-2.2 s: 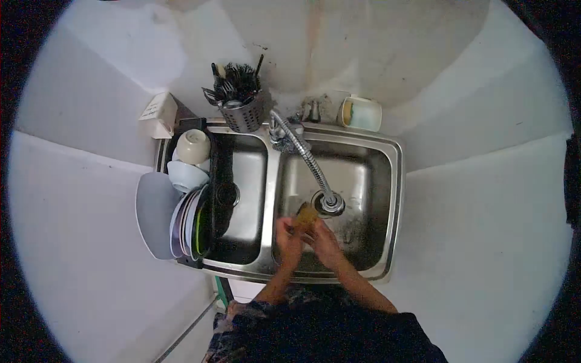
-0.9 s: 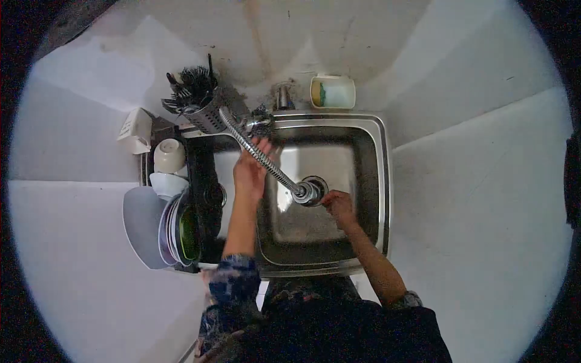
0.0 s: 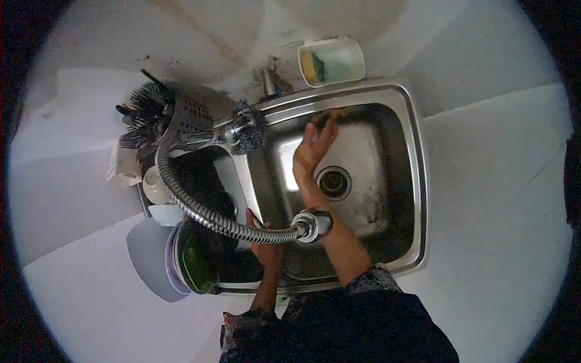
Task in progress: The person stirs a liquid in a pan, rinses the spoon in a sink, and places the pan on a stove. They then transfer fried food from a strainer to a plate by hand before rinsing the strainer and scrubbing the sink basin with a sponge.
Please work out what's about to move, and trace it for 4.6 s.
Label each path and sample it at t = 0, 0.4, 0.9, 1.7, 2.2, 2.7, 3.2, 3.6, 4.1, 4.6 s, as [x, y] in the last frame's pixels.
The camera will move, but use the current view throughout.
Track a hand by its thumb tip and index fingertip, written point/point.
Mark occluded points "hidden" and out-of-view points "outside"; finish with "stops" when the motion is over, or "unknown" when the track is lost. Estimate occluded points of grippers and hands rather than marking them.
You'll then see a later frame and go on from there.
yellow and green sponge: [327, 117] [270, 139] [342, 154] [268, 169] [379, 91] [326, 94] [407, 123] [421, 207] [403, 231] [400, 197]
right hand: [308, 119]/[329, 113] [264, 146]/[270, 141] [336, 166]/[341, 158] [274, 179]/[268, 165] [371, 102]/[374, 89] [317, 103]/[326, 102] [411, 137]/[407, 124] [415, 213]/[414, 212] [402, 232]/[404, 219] [396, 196]/[398, 185]

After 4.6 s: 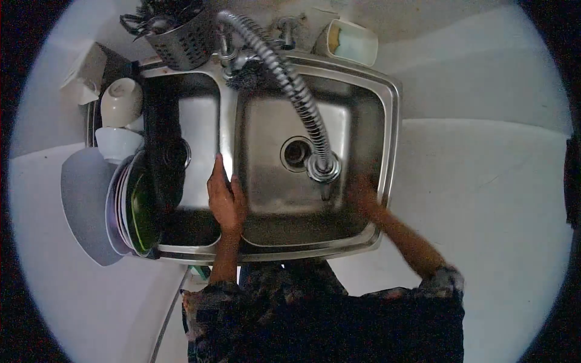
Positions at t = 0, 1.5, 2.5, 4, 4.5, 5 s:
yellow and green sponge: [355, 183] [257, 233] hidden [281, 126] [268, 156] [255, 185]
left hand: [234, 173]/[218, 154] [223, 175]/[217, 160] [225, 174]/[214, 160] [224, 176]/[216, 160] [226, 176]/[218, 161] [221, 178]/[219, 165]
right hand: [352, 181]/[355, 172] [264, 234]/[260, 224] [337, 168]/[333, 160] [284, 137]/[283, 124] [305, 118]/[308, 112] [259, 187]/[253, 180]

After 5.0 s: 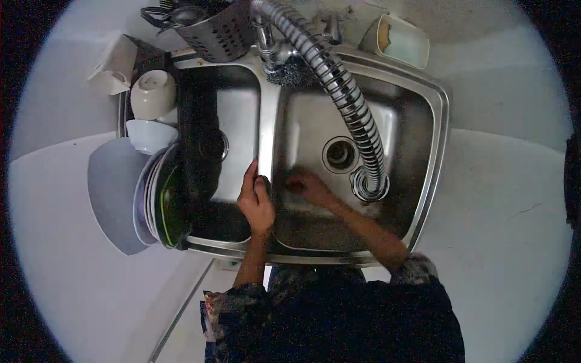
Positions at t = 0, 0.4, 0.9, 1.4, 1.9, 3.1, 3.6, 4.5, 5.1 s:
yellow and green sponge: [292, 183] [255, 167] [343, 251] [385, 129] [446, 116] [405, 190] [380, 212] [290, 203] [395, 171]
left hand: [256, 176]/[255, 163] [220, 185]/[226, 178] [269, 208]/[252, 196] [275, 205]/[253, 194] [274, 205]/[253, 193] [274, 206]/[253, 196] [275, 206]/[252, 195] [271, 203]/[253, 193] [270, 204]/[254, 196]
right hand: [296, 186]/[290, 178] [270, 184]/[256, 168] [355, 260]/[332, 256] [388, 143]/[384, 131] [442, 116]/[444, 115] [399, 200]/[401, 190] [376, 209]/[377, 199] [292, 207]/[291, 199] [385, 187]/[385, 181]

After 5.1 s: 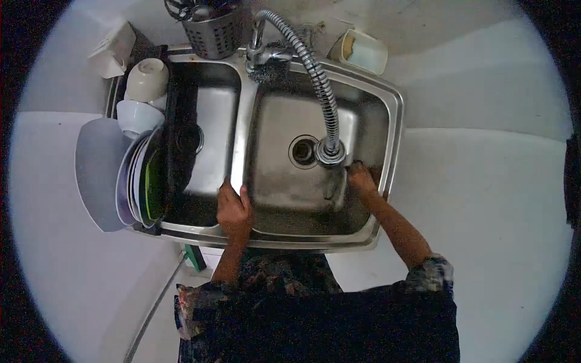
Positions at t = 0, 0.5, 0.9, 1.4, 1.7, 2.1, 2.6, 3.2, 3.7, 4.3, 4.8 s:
yellow and green sponge: [356, 167] [268, 178] [269, 147] [197, 103] [213, 108] [238, 95] [212, 109] [227, 182] [223, 80] [232, 185] [251, 220]
left hand: [242, 186]/[228, 179] [239, 186]/[222, 177] [238, 185]/[221, 176] [236, 188]/[220, 177] [236, 187]/[222, 177] [231, 187]/[216, 176] [232, 192]/[222, 187] [209, 212]/[198, 202] [204, 221]/[194, 210] stops
right hand: [347, 181]/[347, 176] [274, 180]/[273, 172] [280, 152]/[274, 143] [206, 108]/[203, 98] [211, 115]/[214, 107] [228, 105]/[231, 99] [211, 119]/[212, 111] [231, 180]/[232, 173] [216, 89]/[216, 82] [234, 181]/[235, 177] [251, 217]/[253, 214]

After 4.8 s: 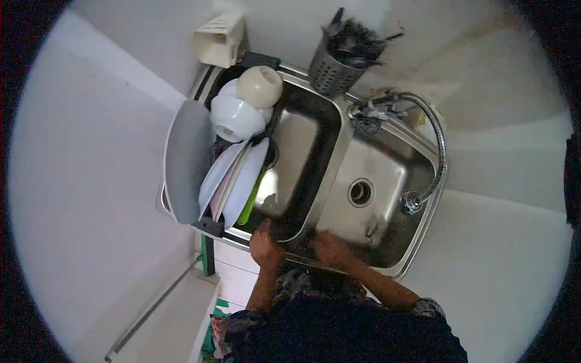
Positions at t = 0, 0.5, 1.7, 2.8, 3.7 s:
yellow and green sponge: [314, 242] [327, 259] [325, 247] [352, 141] [410, 185]
right hand: [316, 239]/[316, 237] [335, 265]/[328, 258] [335, 251]/[332, 242] [352, 144]/[350, 137] [405, 196]/[406, 192]

